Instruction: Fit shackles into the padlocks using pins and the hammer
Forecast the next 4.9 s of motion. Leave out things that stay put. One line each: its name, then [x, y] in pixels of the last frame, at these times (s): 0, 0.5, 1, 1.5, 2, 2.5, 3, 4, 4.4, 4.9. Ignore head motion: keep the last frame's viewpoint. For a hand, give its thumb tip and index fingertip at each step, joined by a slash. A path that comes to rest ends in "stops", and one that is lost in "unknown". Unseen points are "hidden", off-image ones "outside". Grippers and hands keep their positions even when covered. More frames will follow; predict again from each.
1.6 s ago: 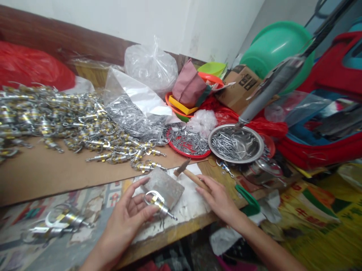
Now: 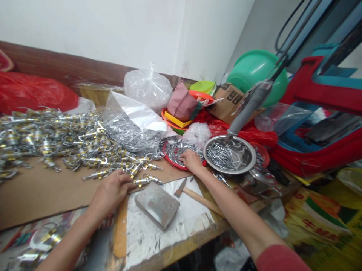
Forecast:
wooden-handled hammer: [203, 201] [203, 201] [203, 201] [203, 201] [203, 201] [203, 201] [203, 201] [200, 200] [191, 208] [199, 213]
silver and brass padlock: [112, 228] [89, 231] stops
silver and brass padlock: [140, 181] [156, 212] [153, 214] [154, 214] [153, 220] [153, 226] [152, 223] stops
left hand: [133, 182]/[133, 187] [151, 214]/[153, 218] [151, 214]/[153, 207] [150, 212]/[152, 214] [150, 217]/[152, 207] [155, 224]/[143, 194] [155, 221]/[143, 193] [155, 221]/[144, 192] [155, 221]/[144, 191] [154, 223]/[150, 197]
right hand: [179, 158]/[180, 158] [168, 178]/[167, 180] [155, 209]/[155, 206] [165, 223]/[154, 225] [159, 228]/[152, 222] [193, 178]/[188, 175] [190, 183]/[185, 183] [198, 202]/[195, 188] [198, 217]/[183, 198] [198, 215]/[190, 196]

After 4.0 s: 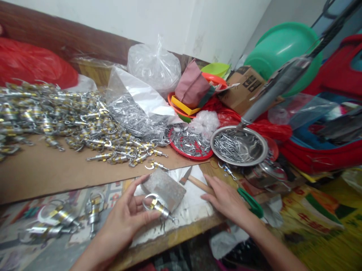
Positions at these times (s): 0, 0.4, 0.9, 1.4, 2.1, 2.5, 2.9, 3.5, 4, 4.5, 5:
wooden-handled hammer: [207, 189] [209, 197] [210, 202] [221, 200] stops
left hand: [162, 206]/[149, 177] [162, 206]/[149, 176] [161, 208]/[155, 182] [158, 206]/[161, 211] [161, 205]/[161, 180] [160, 210]/[166, 188] [155, 199]/[156, 199] [161, 199]/[160, 206] [160, 198]/[159, 196] [166, 199]/[150, 175] [161, 202]/[145, 175]
right hand: [203, 190]/[201, 176] [208, 206]/[195, 185] [205, 203]/[197, 184] [194, 150]/[191, 148] [180, 205]/[177, 207] [178, 206]/[174, 207] [174, 222]/[165, 218] [172, 217]/[167, 207] [168, 220]/[163, 209] [195, 147]/[190, 142] [200, 144]/[195, 142]

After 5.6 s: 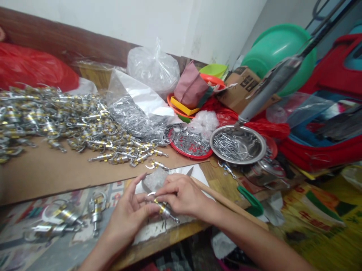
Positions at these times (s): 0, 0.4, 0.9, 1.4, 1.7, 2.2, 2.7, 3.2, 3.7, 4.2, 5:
wooden-handled hammer: [217, 196] [217, 196] [217, 196] [217, 196] [217, 196] [210, 189] [208, 206] [211, 193] stops
silver and brass padlock: [163, 207] [163, 207] [162, 205] [157, 200] [159, 203] [162, 206] [162, 208] [163, 209] [165, 202] [165, 204] [165, 206]
left hand: [163, 202]/[147, 174] [161, 202]/[146, 174] [161, 202]/[147, 175] [161, 201]/[148, 175] [161, 200]/[149, 175] [162, 201]/[150, 176] [162, 202]/[147, 175] [161, 203]/[160, 198] [160, 202]/[163, 204] [163, 206]/[161, 187] [163, 210]/[163, 213]
right hand: [156, 197]/[153, 197] [203, 179]/[202, 170] [172, 177]/[170, 179] [169, 209]/[162, 208] [170, 212]/[157, 204] [210, 191]/[206, 186] [206, 208]/[183, 193] [201, 189]/[194, 182] [189, 148]/[189, 146] [171, 191]/[161, 196] [181, 217]/[170, 215]

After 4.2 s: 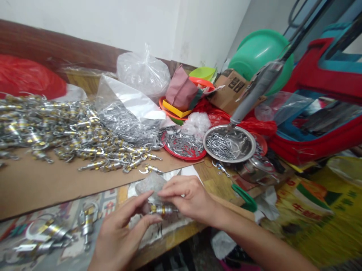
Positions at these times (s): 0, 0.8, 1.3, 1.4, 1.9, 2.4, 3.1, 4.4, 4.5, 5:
wooden-handled hammer: [221, 202] [221, 202] [221, 202] [221, 202] [221, 202] [221, 202] [198, 193] [201, 190] [206, 191] [206, 191]
silver and brass padlock: [158, 209] [158, 212] [152, 214] [157, 213] [155, 213] [154, 209] [155, 209] hidden hidden hidden
left hand: [157, 212]/[154, 192] [156, 216]/[156, 219] [157, 216]/[145, 189] [158, 212]/[141, 184] [156, 208]/[139, 181] stops
right hand: [165, 195]/[154, 201] [175, 222]/[163, 221] [162, 205]/[160, 200] [179, 162]/[175, 160] [184, 148]/[182, 145] [162, 199]/[151, 205] [186, 191]/[177, 179] [191, 169]/[187, 166] [187, 151]/[184, 148] [177, 148]/[178, 145]

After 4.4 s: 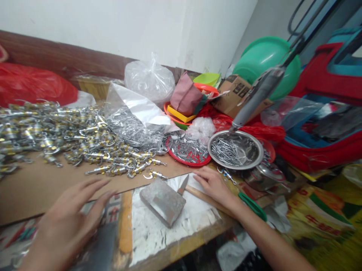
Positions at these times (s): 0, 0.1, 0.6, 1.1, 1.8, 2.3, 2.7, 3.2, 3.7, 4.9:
silver and brass padlock: [156, 175] [156, 175] [154, 168] [163, 210] [158, 211] [165, 220] [165, 223] [161, 221] [159, 219] [159, 219]
right hand: [196, 175]/[192, 172] [191, 157]/[188, 154] [181, 153]/[182, 150] [175, 174]/[170, 171] [163, 213]/[158, 209] [170, 230]/[166, 216] [178, 222]/[166, 219] [173, 221]/[169, 216] [197, 178]/[191, 176] [170, 197]/[163, 197]

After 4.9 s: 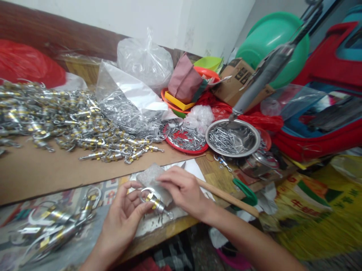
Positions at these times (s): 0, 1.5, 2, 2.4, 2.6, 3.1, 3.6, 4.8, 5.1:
left hand: [154, 198]/[140, 188] [153, 196]/[154, 199] [157, 198]/[159, 197] [156, 196]/[154, 185] [156, 197]/[154, 181] [155, 201]/[156, 199] [156, 201]/[156, 205] [157, 195]/[145, 175] [157, 193]/[145, 173]
right hand: [166, 181]/[159, 181] [191, 158]/[187, 155] [189, 142]/[185, 142] [177, 155]/[175, 148] [164, 189]/[158, 177] [166, 211]/[165, 199] [170, 209]/[159, 208] [186, 143]/[181, 139] [186, 137]/[185, 132]

